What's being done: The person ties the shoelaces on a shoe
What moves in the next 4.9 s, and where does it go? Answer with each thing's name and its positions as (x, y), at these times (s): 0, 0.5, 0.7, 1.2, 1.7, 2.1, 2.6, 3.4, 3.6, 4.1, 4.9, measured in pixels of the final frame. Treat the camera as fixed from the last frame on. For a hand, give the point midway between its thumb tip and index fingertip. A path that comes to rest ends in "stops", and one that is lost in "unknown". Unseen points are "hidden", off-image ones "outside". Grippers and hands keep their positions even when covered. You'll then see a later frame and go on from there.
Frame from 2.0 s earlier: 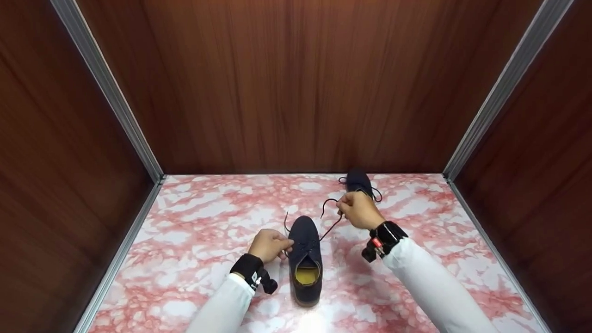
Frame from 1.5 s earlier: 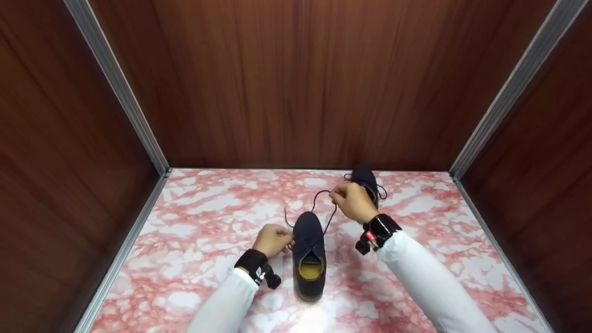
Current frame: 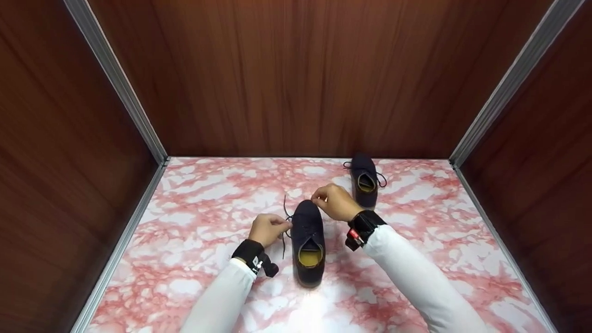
left hand: (295, 222) (294, 221) (294, 221) (296, 223) (289, 220) (283, 219) (285, 226) (280, 227) (282, 228) (283, 222) (293, 224)
right hand: (317, 199) (310, 223) (307, 231) (309, 237) (311, 233) (311, 232) (311, 232) (312, 227) (314, 223) (319, 214) (323, 213)

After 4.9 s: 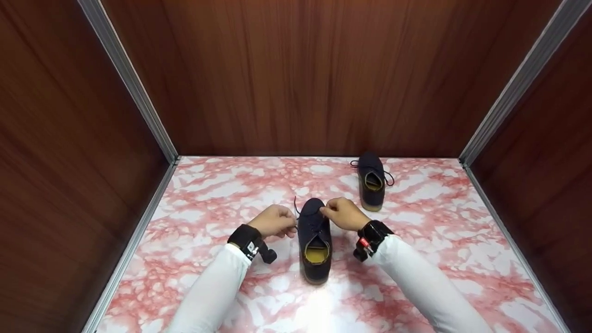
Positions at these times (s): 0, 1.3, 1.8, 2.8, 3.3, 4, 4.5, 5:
dark shoelace: (308, 218) (312, 220) (316, 222) (317, 225) (320, 225) (319, 231) stops
left hand: (300, 221) (305, 217) (312, 221) (315, 217) (322, 221) (323, 222) (322, 219) (321, 218)
right hand: (329, 211) (329, 210) (329, 209) (330, 207) (327, 203) (335, 200) (333, 224) (328, 243)

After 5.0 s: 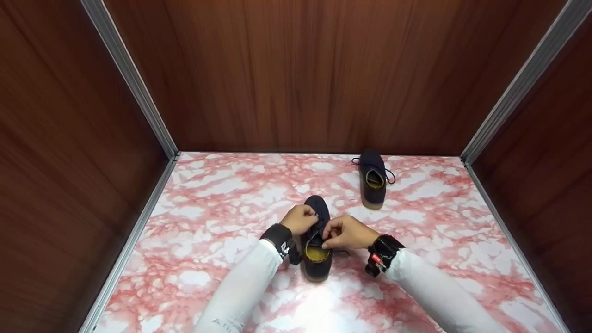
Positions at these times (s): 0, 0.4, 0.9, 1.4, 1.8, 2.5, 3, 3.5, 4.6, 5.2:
right hand: (329, 241) (326, 246) (327, 247) (327, 246) (327, 246) (328, 245) (337, 230) (333, 227) (325, 219) (328, 220)

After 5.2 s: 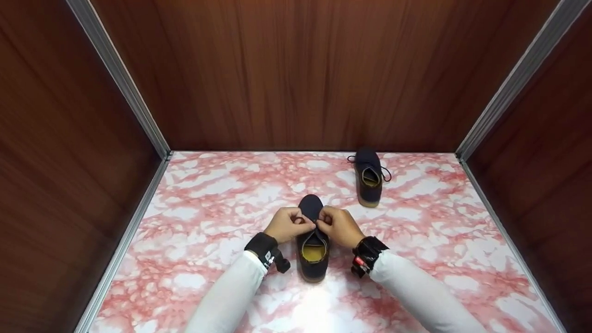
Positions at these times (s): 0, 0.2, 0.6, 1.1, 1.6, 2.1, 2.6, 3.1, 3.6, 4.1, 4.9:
left hand: (310, 222) (308, 213) (312, 215) (315, 221) (314, 222) (313, 221) (316, 225) (316, 225) (315, 225) (310, 222) (289, 220)
right hand: (324, 219) (324, 219) (323, 219) (323, 219) (323, 220) (324, 221) (334, 220) (324, 239) (319, 252) (330, 235) (343, 219)

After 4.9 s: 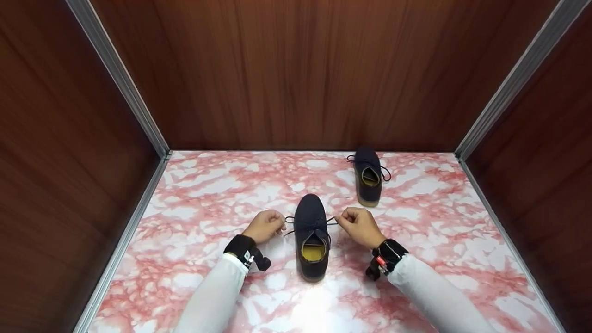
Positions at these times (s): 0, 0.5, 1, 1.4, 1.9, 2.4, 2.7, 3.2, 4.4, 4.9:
left hand: (289, 219) (297, 210) (306, 215) (308, 216) (307, 216) (299, 218) (295, 219) (291, 220) (286, 227) (292, 228)
right hand: (343, 218) (337, 222) (333, 233) (339, 235) (340, 222) (344, 216) (348, 216) (353, 216) (354, 221) (349, 223)

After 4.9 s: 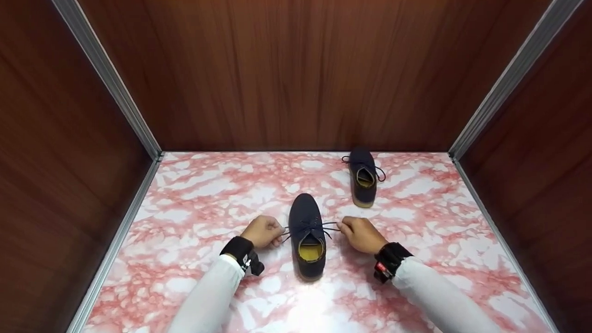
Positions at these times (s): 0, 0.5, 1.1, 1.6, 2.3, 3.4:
navy shoe with yellow insole: (308, 237) (308, 237) (307, 237) (308, 228) (317, 182) hidden
dark shoelace: (309, 228) (308, 228) (308, 228) (309, 221) (319, 177) hidden
left hand: (287, 230) (289, 239) (303, 252) (308, 246) (320, 197) unknown
right hand: (344, 224) (341, 232) (323, 248) (323, 242) (332, 189) unknown

